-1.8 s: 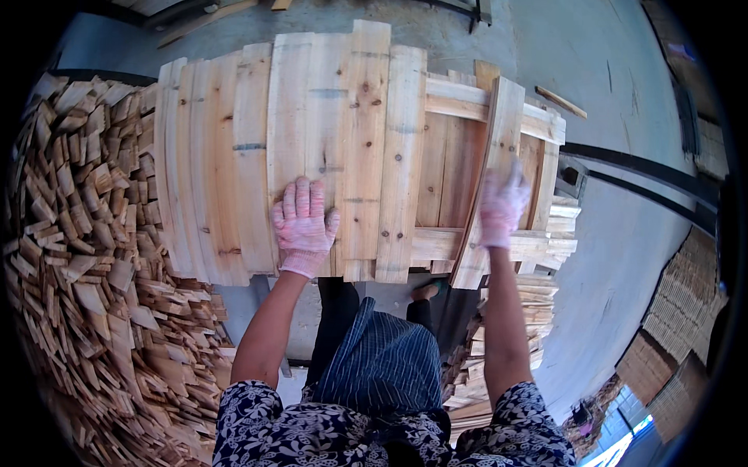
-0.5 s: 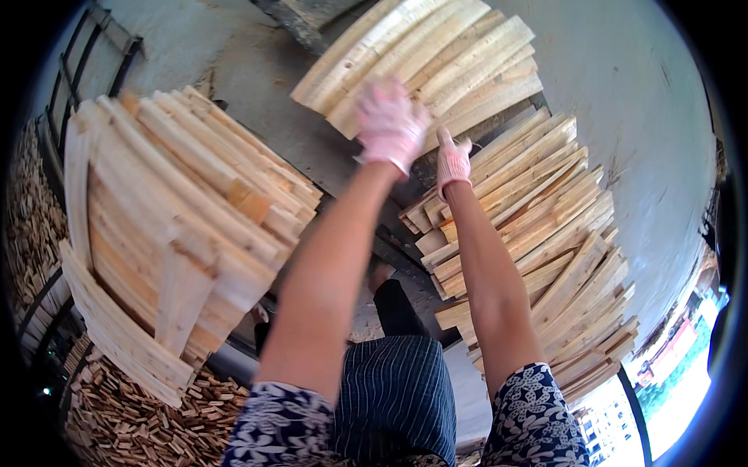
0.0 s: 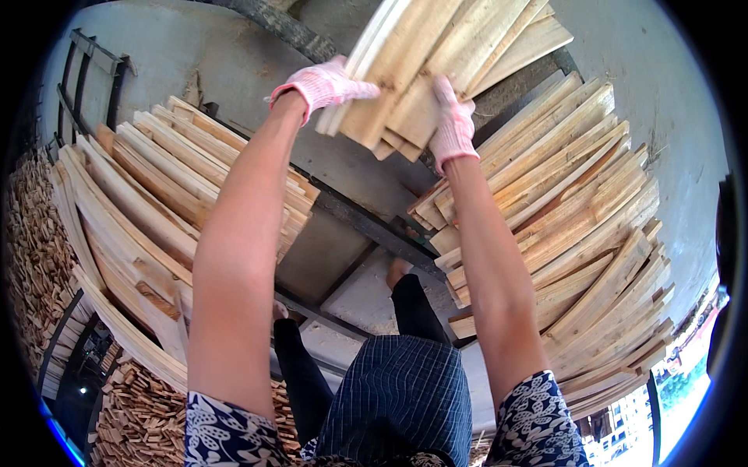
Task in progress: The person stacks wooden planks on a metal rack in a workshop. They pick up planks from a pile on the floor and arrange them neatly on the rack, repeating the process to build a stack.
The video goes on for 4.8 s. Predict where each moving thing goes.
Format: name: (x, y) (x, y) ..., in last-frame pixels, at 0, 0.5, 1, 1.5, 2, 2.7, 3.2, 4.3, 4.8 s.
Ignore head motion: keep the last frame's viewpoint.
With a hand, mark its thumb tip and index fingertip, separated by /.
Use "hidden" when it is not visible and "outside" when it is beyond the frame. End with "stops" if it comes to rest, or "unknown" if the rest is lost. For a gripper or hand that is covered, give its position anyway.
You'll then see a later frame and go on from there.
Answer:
bundle of pale wooden planks: (392, 53) (402, 78) (418, 170) (379, 307) (107, 407) (132, 397) (146, 366) (195, 423) (228, 386)
bundle of pale wooden planks: (467, 53) (472, 75) (461, 158) (430, 298) (148, 391) (92, 344) (123, 367) (112, 388) (121, 377)
left hand: (374, 90)/(344, 67) (409, 107)/(367, 78) (416, 212)/(413, 196) (357, 370)/(339, 316) (259, 422)/(227, 376) (198, 411)/(183, 388) (160, 349)/(154, 350) (207, 407)/(212, 397) (236, 371)/(245, 357)
right hand: (438, 78)/(454, 91) (475, 102)/(453, 94) (481, 184)/(441, 180) (422, 375)/(406, 330) outside/(236, 400) (180, 328)/(155, 273) (188, 370)/(159, 339) (118, 324)/(108, 325) (116, 298)/(109, 302)

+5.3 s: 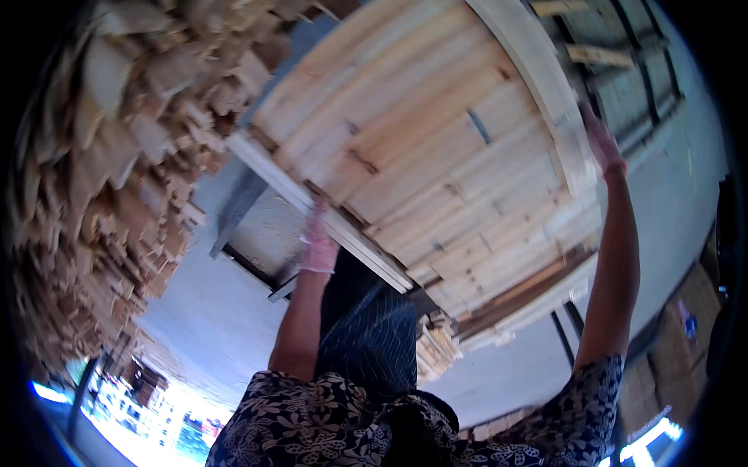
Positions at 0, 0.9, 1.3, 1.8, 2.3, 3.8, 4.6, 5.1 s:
bundle of pale wooden planks: (318, 212) (348, 240) (370, 237) (350, 234) (319, 229) (320, 194) (304, 220) (314, 238)
bundle of pale wooden planks: (543, 82) (579, 261) (579, 261) (550, 78) (528, 54) (538, 72) stops
left hand: (315, 199)/(322, 193) (349, 235)/(350, 220) (379, 238)/(359, 211) (363, 237)/(345, 217) (315, 221)/(315, 216) (327, 190)/(327, 182) (303, 201)/(308, 195) (306, 241)/(343, 224)
right hand: (589, 119)/(576, 104) (554, 239)/(550, 237) (537, 238)/(548, 228) (604, 158)/(602, 152) (573, 29)/(572, 13) (315, 73)/(340, 59) (531, 94)/(551, 61) (385, 329)/(397, 277)

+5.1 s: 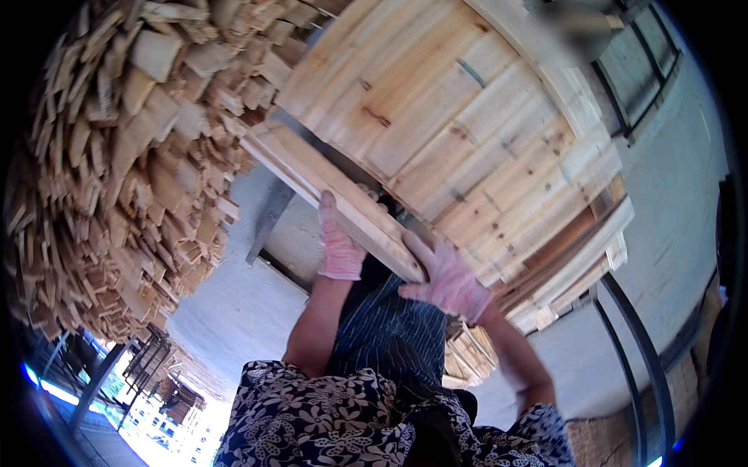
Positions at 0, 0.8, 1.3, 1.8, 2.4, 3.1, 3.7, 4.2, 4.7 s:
small bunch of pale planks: (573, 259) (573, 259) (577, 272) (578, 283) (575, 284) hidden hidden hidden hidden
bundle of pale wooden planks: (333, 201) (366, 141) (376, 150) stops
left hand: (322, 195)/(359, 185) (337, 138)/(374, 101) (541, 197)/(557, 172) (538, 190)/(554, 165) (530, 173)/(547, 149) (447, 342)/(461, 330) (445, 336)/(456, 312) (442, 345)/(442, 334) (433, 346)/(441, 335)
right hand: (407, 286)/(414, 230) (435, 206)/(451, 167) (563, 260)/(595, 263) (570, 267)/(590, 273) (564, 250)/(577, 250) (413, 367)/(403, 381) (433, 364)/(431, 365) (431, 357)/(426, 349) (426, 351)/(422, 343)

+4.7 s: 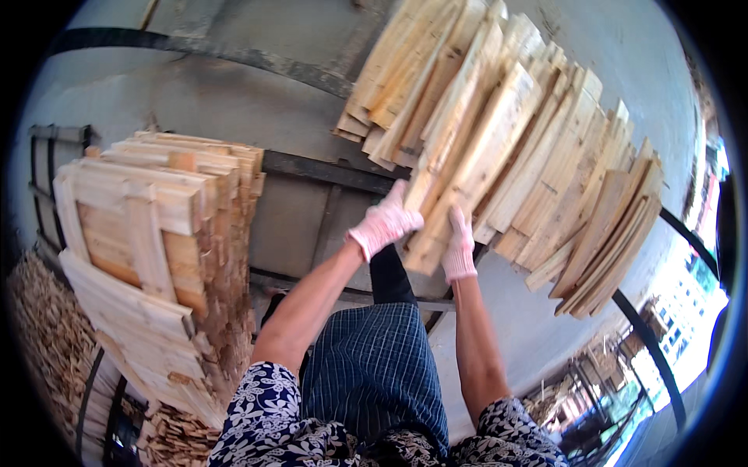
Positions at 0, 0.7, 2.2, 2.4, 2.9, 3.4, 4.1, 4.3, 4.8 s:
bundle of wide knotty planks: (467, 152) (114, 212) (106, 209) (123, 212) stops
bunch of narrow tan planks: hidden hidden hidden hidden (456, 80) (467, 120) (443, 193) (386, 215) (100, 329)
bunch of narrow pale planks: hidden hidden hidden hidden (490, 83) (497, 124) (471, 200) (424, 210) (98, 159)
left hand: (422, 223)/(411, 190) (223, 301)/(192, 285) (148, 277)/(122, 285) (137, 285)/(116, 285) (440, 177)/(407, 137) (444, 225)/(414, 177) (445, 270)/(417, 212) (397, 325)/(362, 252) (164, 380)/(135, 359)
right hand: (454, 211)/(453, 202) (174, 288)/(166, 197) (98, 210)/(96, 190) (145, 150)/(146, 108) (446, 138)/(485, 133) (454, 186)/(479, 170) (465, 225)/(451, 217) (401, 292)/(385, 248) (123, 213)/(88, 143)

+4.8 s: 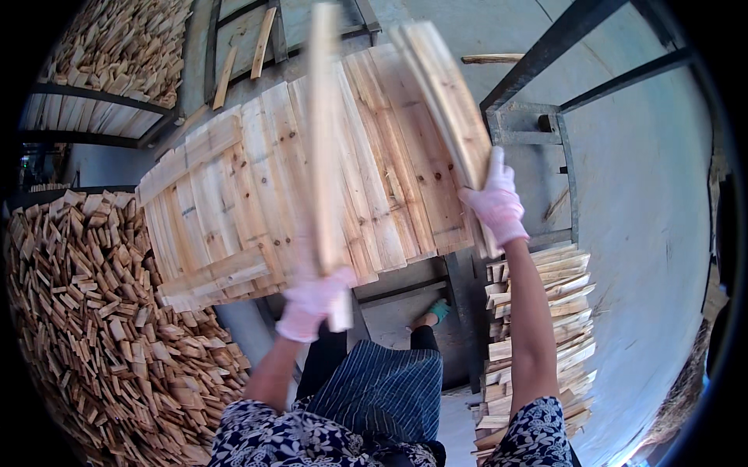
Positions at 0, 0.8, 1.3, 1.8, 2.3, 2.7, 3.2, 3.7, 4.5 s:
bunch of narrow tan planks: (325, 163) (214, 202) (218, 201) (227, 190) (232, 189) (216, 195) (347, 338) (406, 289) (414, 291)
bunch of narrow pale planks: (458, 128) (465, 133) (391, 122) (327, 121) (320, 113) (323, 112) (325, 105) stops
left hand: (348, 274)/(310, 219) (229, 217)/(196, 204) (235, 215)/(202, 204) (242, 215)/(209, 201) (247, 220)/(213, 206) (230, 192)/(196, 187) (340, 343)/(350, 332) (397, 287)/(404, 276) (403, 289)/(412, 280)
right hand: (465, 191)/(501, 148) (458, 189)/(500, 156) (444, 186)/(445, 131) (406, 113)/(371, 96) (398, 105)/(363, 94) (390, 103)/(357, 94) (472, 147)/(475, 143) (462, 135)/(468, 130) (415, 88)/(419, 59)

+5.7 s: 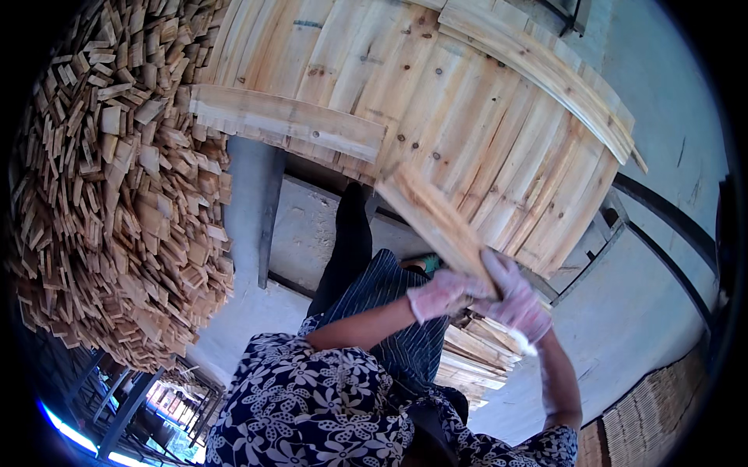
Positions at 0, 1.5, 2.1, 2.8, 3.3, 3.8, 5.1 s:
thin brown planks: hidden (424, 390) (412, 413) (397, 414) (411, 397) (413, 300) (427, 228)
few orange-brown planks: hidden (460, 363) (449, 366) (403, 394) (434, 332) (341, 223) (344, 163)
left hand: (478, 287)/(486, 282) (411, 348)/(423, 342) (406, 379)/(410, 364) (391, 402)/(395, 390) (418, 364)/(422, 343) (329, 258)/(322, 240) (302, 179)/(309, 173)
right hand: (473, 310)/(484, 251) (391, 387)/(395, 390) (399, 400)/(393, 411) (390, 403)/(386, 415) (401, 391)/(402, 398) (396, 317)/(425, 303) (443, 256)/(442, 237)

